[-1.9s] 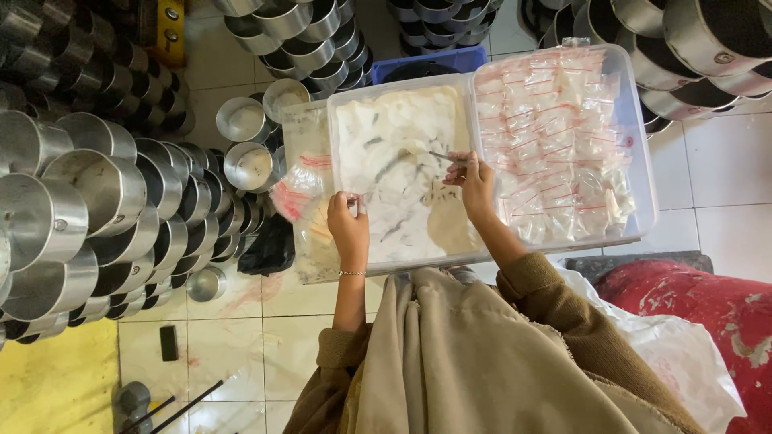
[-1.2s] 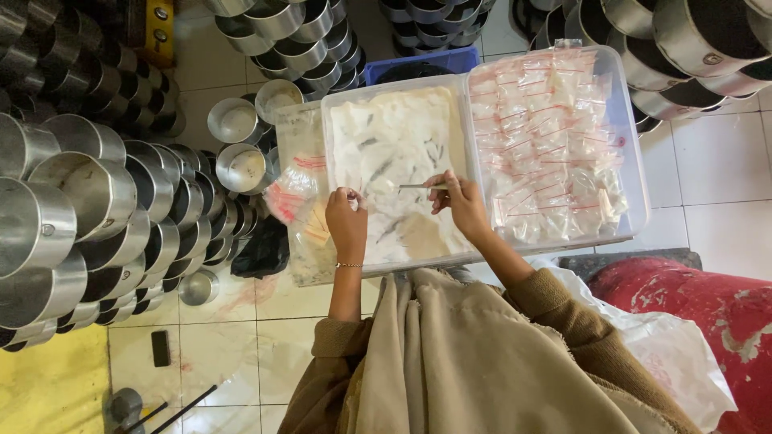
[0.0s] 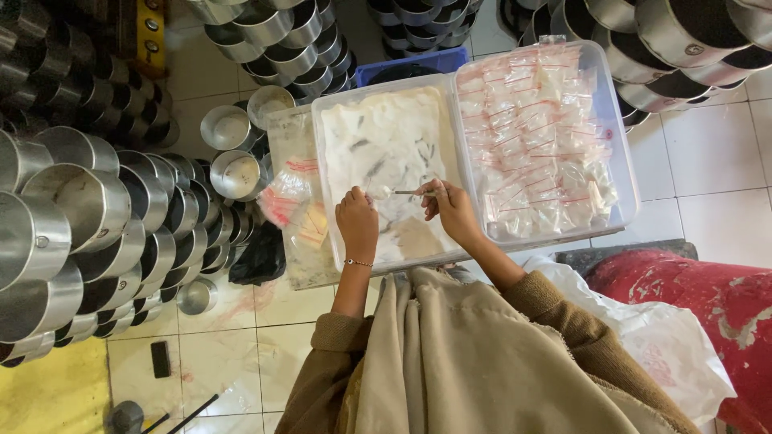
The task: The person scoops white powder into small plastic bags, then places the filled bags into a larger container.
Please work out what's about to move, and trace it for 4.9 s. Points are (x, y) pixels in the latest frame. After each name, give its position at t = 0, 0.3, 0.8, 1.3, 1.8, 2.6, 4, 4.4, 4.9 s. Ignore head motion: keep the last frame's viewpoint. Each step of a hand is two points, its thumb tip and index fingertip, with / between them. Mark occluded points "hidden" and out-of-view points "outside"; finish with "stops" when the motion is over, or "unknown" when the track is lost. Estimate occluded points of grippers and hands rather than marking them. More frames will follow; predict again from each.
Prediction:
metal spoon: (407, 192) (405, 191) (395, 190) (393, 198) (405, 190) (407, 217) (442, 150) (430, 135) (430, 150)
small clear zip bag: (372, 195) (375, 195) (380, 200) (381, 199) (393, 194) (402, 218) (385, 196) (381, 198) (355, 188)
left hand: (364, 196)/(361, 197) (371, 198)/(366, 195) (385, 196)/(380, 197) (383, 197)/(375, 197) (400, 192)/(394, 185) (408, 214)/(410, 213) (387, 194)/(390, 187) (383, 192)/(384, 189) (362, 182)/(358, 185)
right hand: (436, 181)/(420, 195) (433, 181)/(417, 194) (406, 186)/(402, 194) (393, 210)/(412, 199) (413, 204)/(423, 193) (421, 230)/(413, 222) (446, 157)/(447, 153) (434, 142)/(431, 140) (458, 155)/(448, 159)

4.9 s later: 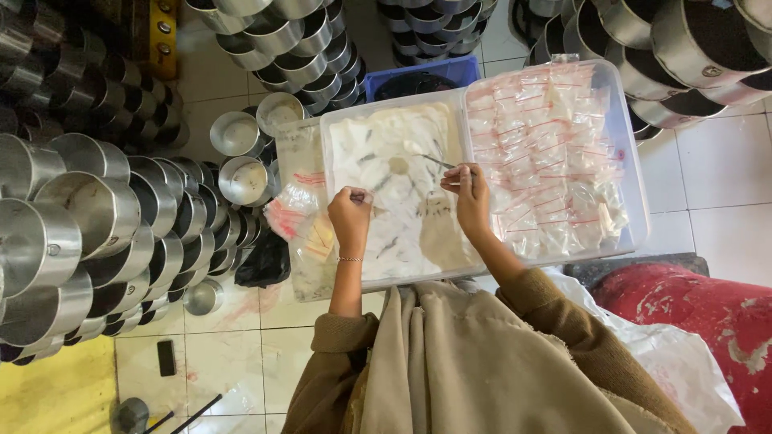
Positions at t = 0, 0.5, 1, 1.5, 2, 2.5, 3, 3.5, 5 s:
metal spoon: (438, 162) (446, 167) (429, 193) (421, 193) (421, 190) (420, 195) (392, 209) hidden hidden
small clear zip bag: (361, 198) (364, 199) (373, 199) (373, 199) (380, 199) (385, 200) (387, 204) (395, 209) (405, 207)
left hand: (368, 192)/(364, 195) (373, 191)/(366, 195) (380, 195)/(374, 195) (379, 196)/(376, 199) (383, 199)/(380, 198) (387, 203)/(387, 199) (394, 203)/(394, 200) (388, 204)/(396, 203) (405, 203)/(403, 202)
right hand: (466, 168)/(455, 172) (480, 172)/(469, 180) (467, 182)/(457, 193) (451, 176)/(442, 190) (447, 168)/(439, 183) (434, 178)/(433, 189) (398, 219)/(400, 211) (426, 223)/(419, 217) (424, 222)/(426, 200)

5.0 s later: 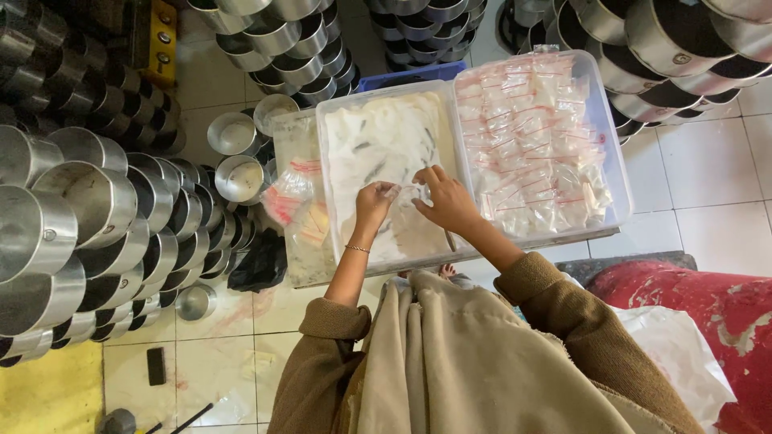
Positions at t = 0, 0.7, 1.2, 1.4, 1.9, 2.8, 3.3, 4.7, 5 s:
small clear zip bag: (398, 193) (404, 189) (407, 188) (408, 186) (436, 176) (530, 109) (545, 110) hidden hidden
pack of empty red-striped zip bags: (288, 195) (288, 195) (288, 195) (288, 195) (288, 195) (288, 195) (288, 195) (288, 181) (283, 178)
left hand: (398, 188)/(396, 188) (401, 186)/(400, 188) (403, 183)/(402, 188) (406, 183)/(405, 186) (437, 172)/(436, 170) (524, 117)/(514, 103) (530, 131)/(539, 103) (320, 190)/(309, 176) (314, 183)/(312, 179)
right hand: (416, 201)/(417, 180) (412, 184)/(414, 184) (416, 179)/(417, 180) (419, 178)/(420, 178) (444, 177)/(449, 180) (546, 102)/(551, 95) (553, 96)/(561, 92) (337, 185)/(331, 179) (323, 173)/(312, 166)

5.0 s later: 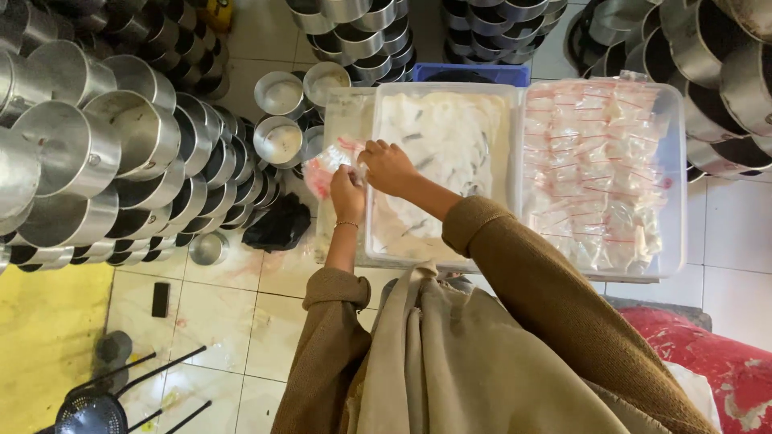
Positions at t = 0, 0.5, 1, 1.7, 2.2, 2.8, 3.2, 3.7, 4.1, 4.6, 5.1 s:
metal spoon: hidden hidden hidden hidden hidden hidden hidden (476, 214) (497, 161) (439, 171) (428, 207)
small clear zip bag: hidden hidden (346, 144) (416, 171) (452, 193) (459, 202) (465, 204) (434, 198) (412, 193) (383, 186) (377, 179)
left hand: (356, 178)/(355, 174) (356, 175)/(355, 168) (351, 179)/(341, 173) (409, 169)/(408, 170) (448, 194)/(448, 186) (461, 196)/(460, 197) (462, 204)/(459, 200) (440, 194)/(441, 182) (416, 189)/(415, 183) (388, 181)/(385, 179) (384, 172)/(377, 173)
right hand: (370, 173)/(361, 163) (369, 158)/(363, 153) (359, 150)/(360, 150) (428, 159)/(439, 136) (461, 194)/(463, 194) (472, 207)/(475, 203) (482, 204)/(491, 203) (484, 243)/(488, 245) (512, 189)/(514, 185) (456, 176)/(451, 177) (440, 206)/(441, 204)

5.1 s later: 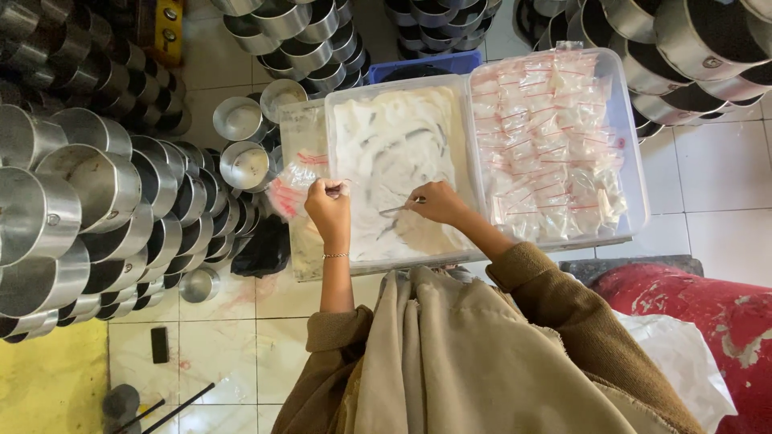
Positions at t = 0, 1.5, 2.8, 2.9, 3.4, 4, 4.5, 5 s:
metal spoon: (396, 209) (436, 194) (417, 179) (414, 180) (390, 183) (418, 162) (416, 211) (425, 214)
small clear zip bag: (338, 190) (379, 190) (389, 188) (391, 189) (385, 188) (378, 186) (370, 187) (364, 189)
left hand: (344, 182)/(337, 185) (380, 186)/(380, 183) (388, 183)/(383, 185) (391, 185)/(386, 185) (392, 181)/(387, 187) (380, 180)/(376, 180) (370, 180)/(367, 181) (366, 181)/(362, 181)
right hand: (408, 205)/(409, 202) (467, 170)/(453, 188) (426, 159)/(423, 173) (418, 165)/(418, 177) (392, 183)/(401, 181) (430, 166)/(428, 166) (435, 199)/(426, 207) (449, 189)/(438, 206)

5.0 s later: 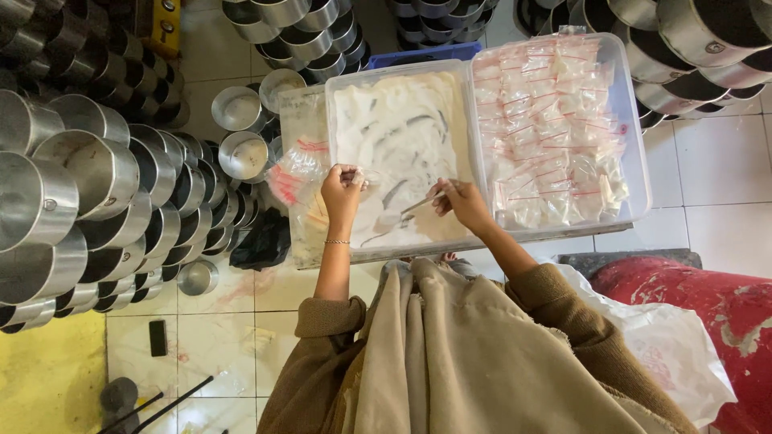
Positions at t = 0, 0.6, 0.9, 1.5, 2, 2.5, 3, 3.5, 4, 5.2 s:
metal spoon: (420, 204) (433, 192) (436, 186) (421, 172) (395, 184) (419, 207) (439, 226) stops
small clear zip bag: (358, 178) (361, 183) (366, 184) (382, 185) (379, 188) (376, 185) (400, 189) (417, 191) (427, 192) (551, 124)
left hand: (360, 171)/(356, 171) (363, 175)/(360, 175) (370, 180)/(367, 177) (385, 181)/(381, 181) (381, 182)/(377, 181) (374, 178)/(371, 180) (396, 183)/(394, 183) (417, 196)/(414, 182) (421, 192)/(418, 189) (539, 126)/(538, 121)
right hand: (444, 179)/(433, 196) (464, 166)/(451, 183) (471, 161)/(457, 176) (446, 149)/(437, 165) (399, 204)/(402, 196) (427, 215)/(433, 207) (420, 210)/(425, 187) (434, 189)/(435, 185) (438, 191)/(441, 190) (573, 113)/(572, 112)

